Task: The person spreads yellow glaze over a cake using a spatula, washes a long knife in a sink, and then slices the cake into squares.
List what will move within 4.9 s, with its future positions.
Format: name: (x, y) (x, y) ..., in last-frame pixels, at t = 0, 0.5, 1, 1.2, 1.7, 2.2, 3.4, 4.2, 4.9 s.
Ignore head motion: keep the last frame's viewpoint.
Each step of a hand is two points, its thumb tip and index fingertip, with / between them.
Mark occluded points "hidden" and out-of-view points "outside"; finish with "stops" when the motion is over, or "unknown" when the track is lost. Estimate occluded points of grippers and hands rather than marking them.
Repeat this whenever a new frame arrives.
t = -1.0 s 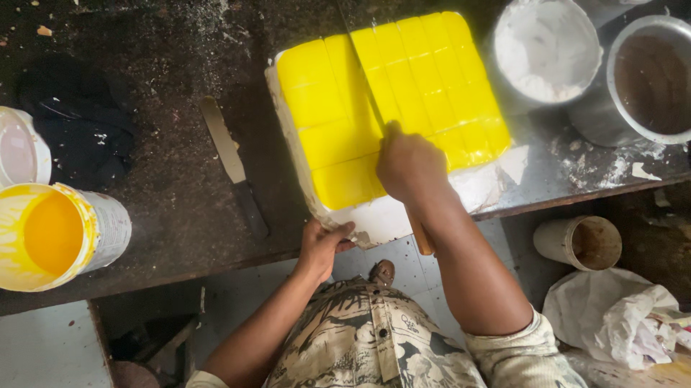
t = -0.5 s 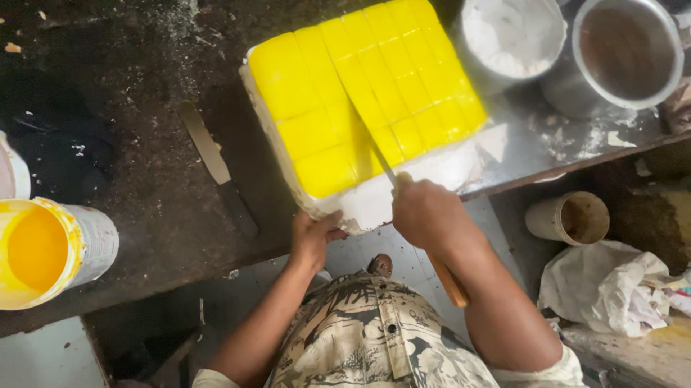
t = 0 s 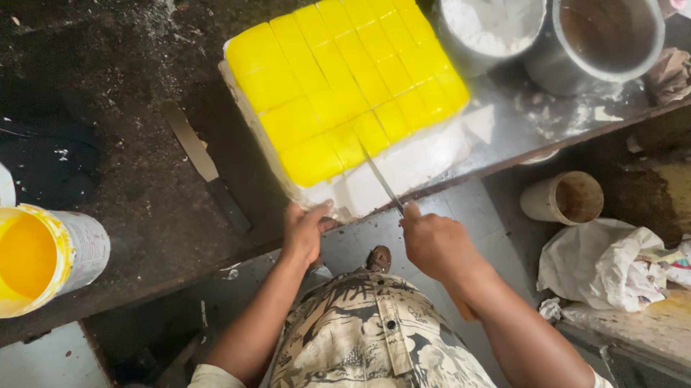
long knife with wooden handle: (397, 205) (412, 237) (421, 221) (341, 176) (271, 109) (268, 108) (312, 164) (341, 209) (384, 263)
left hand: (328, 204)/(319, 188) (329, 203)/(318, 187) (285, 194)/(290, 178) (265, 191)/(273, 180) (280, 192)/(284, 187) (280, 189)/(287, 189) (277, 181)/(281, 177) stops
right hand: (406, 225)/(413, 222) (420, 261)/(428, 252) (440, 282)/(443, 277) (375, 228)/(373, 206) (290, 136)/(289, 115) (285, 135)/(287, 115) (332, 188)/(339, 186) (362, 236)/(360, 223) (406, 297)/(401, 270)

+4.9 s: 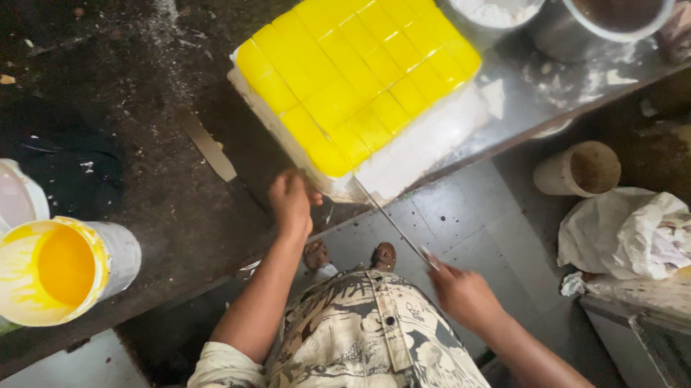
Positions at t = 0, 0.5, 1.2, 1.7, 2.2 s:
long knife with wooden handle: (415, 247) (626, 201) (580, 198) (202, 253) (197, 184)
left hand: (299, 173)/(303, 170) (426, 269)/(433, 249) (425, 260)/(410, 260) (271, 302)/(268, 298) (189, 277)/(182, 272)
right hand: (436, 280)/(429, 254) (509, 260)/(512, 260) (657, 85)/(652, 85) (485, 110)/(492, 101) (184, 198)/(180, 185)

